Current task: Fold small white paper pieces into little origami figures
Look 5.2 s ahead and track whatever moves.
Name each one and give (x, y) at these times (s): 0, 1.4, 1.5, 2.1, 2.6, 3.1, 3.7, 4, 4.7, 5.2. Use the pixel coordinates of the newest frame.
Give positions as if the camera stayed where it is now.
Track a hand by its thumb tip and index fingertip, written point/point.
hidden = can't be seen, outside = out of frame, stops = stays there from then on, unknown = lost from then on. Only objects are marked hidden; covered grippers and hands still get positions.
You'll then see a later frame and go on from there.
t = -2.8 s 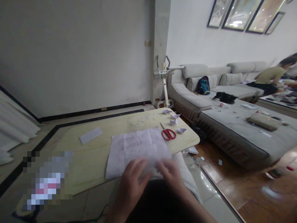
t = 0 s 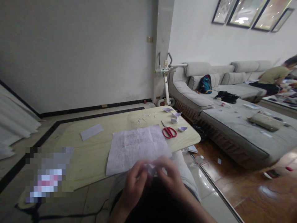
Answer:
small folded white paper piece: (151, 169) (152, 169) (151, 169) (152, 168) (152, 168) (151, 171) (150, 171) (150, 170) (149, 175) (147, 178)
left hand: (146, 167)/(151, 164) (148, 173)/(150, 175) (146, 170)/(146, 174) (148, 169)/(152, 173) (148, 169)/(150, 175) (146, 171)/(151, 165) (146, 171)/(151, 166) (146, 172)/(152, 166) (146, 172)/(148, 175) (143, 176)/(144, 182)
right hand: (158, 167)/(152, 167) (152, 170)/(151, 163) (153, 168)/(152, 163) (154, 170)/(151, 164) (155, 169)/(151, 163) (158, 172)/(154, 173) (157, 174)/(153, 174) (158, 176)/(155, 175) (156, 177)/(151, 178) (157, 181)/(149, 183)

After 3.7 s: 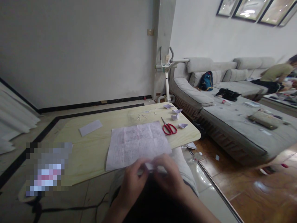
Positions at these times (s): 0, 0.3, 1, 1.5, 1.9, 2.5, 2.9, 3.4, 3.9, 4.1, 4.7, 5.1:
small folded white paper piece: (149, 167) (150, 167) (149, 171) (147, 174) (147, 170) (150, 170) (150, 168) (153, 165) (152, 165) (150, 163) (150, 161) (152, 163)
left hand: (145, 167)/(151, 162) (146, 168)/(151, 162) (146, 168)/(148, 171) (143, 172)/(144, 177) (141, 166)/(146, 167) (145, 174)/(154, 165) (148, 170)/(152, 168) (149, 164)/(151, 173) (152, 166)/(153, 171) (149, 163)/(148, 167) (148, 162)/(149, 155) (152, 166)/(150, 158)
right hand: (157, 170)/(153, 170) (158, 172)/(155, 171) (156, 173)/(150, 174) (157, 177)/(148, 179) (157, 174)/(151, 176) (157, 173)/(155, 175) (156, 172)/(155, 168) (153, 164)/(157, 172) (155, 161)/(157, 169) (157, 165)/(155, 159) (154, 167)/(153, 166) (157, 162)/(157, 167)

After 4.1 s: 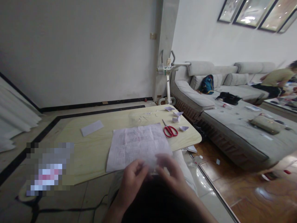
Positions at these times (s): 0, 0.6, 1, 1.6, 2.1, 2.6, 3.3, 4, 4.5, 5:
left hand: (150, 164)/(149, 169) (149, 164)/(150, 157) (153, 168)/(151, 160) (149, 166)/(151, 170) (149, 166)/(151, 171) (151, 164)/(151, 163) (149, 166)/(150, 163) (144, 162)/(144, 175) (147, 167)/(147, 177) (146, 170)/(145, 180)
right hand: (158, 167)/(156, 160) (155, 169)/(154, 168) (158, 164)/(158, 169) (156, 167)/(158, 170) (157, 165)/(157, 162) (156, 163)/(155, 170) (159, 158)/(161, 171) (153, 173)/(150, 169) (153, 172)/(148, 171) (152, 173)/(148, 173)

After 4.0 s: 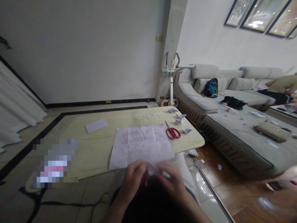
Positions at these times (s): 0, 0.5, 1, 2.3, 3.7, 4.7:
left hand: (147, 162)/(147, 175) (149, 167)/(149, 178) (148, 170)/(147, 180) (149, 165)/(151, 168) (153, 168)/(150, 160) (155, 167)/(156, 174)
right hand: (155, 173)/(152, 169) (155, 173)/(151, 172) (154, 173)/(150, 173) (157, 169)/(151, 167) (159, 169)/(158, 171) (160, 168)/(160, 171)

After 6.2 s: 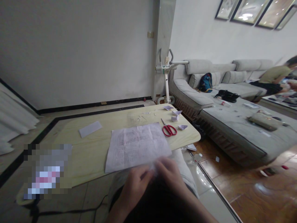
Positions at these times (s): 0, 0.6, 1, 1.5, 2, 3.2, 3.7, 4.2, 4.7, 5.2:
small folded white paper piece: (153, 168) (156, 169) (156, 172) (157, 172) (157, 172) (152, 175) (151, 167) (152, 169) (153, 167) (151, 166)
left hand: (153, 169)/(152, 181) (154, 170)/(156, 181) (153, 169)/(153, 185) (154, 171)/(153, 188) (153, 169)/(153, 183) (151, 168)/(147, 180) (149, 164)/(145, 164) (153, 172)/(158, 163) (153, 169)/(159, 165) (153, 167)/(156, 164)
right hand: (155, 161)/(158, 170) (156, 161)/(160, 170) (155, 162)/(159, 172) (156, 162)/(161, 172) (158, 160)/(162, 171) (153, 171)/(158, 179) (153, 167)/(158, 173) (155, 168)/(158, 175) (157, 166)/(158, 168) (156, 164)/(156, 166)

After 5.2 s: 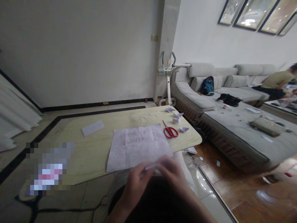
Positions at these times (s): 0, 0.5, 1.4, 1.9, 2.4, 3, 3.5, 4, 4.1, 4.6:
left hand: (154, 168)/(157, 165) (152, 167)/(157, 170) (153, 167)/(156, 169) (153, 168)/(156, 172) (154, 169)/(157, 173) (151, 166)/(149, 177) (156, 173)/(161, 177) (158, 172)/(159, 181) (156, 171)/(158, 175) (156, 171)/(160, 166)
right hand: (157, 165)/(157, 167) (157, 165)/(158, 169) (156, 165)/(157, 170) (154, 167)/(156, 170) (157, 164)/(159, 170) (153, 168)/(157, 177) (155, 166)/(157, 173) (156, 163)/(159, 170) (157, 162)/(159, 169) (155, 166)/(157, 168)

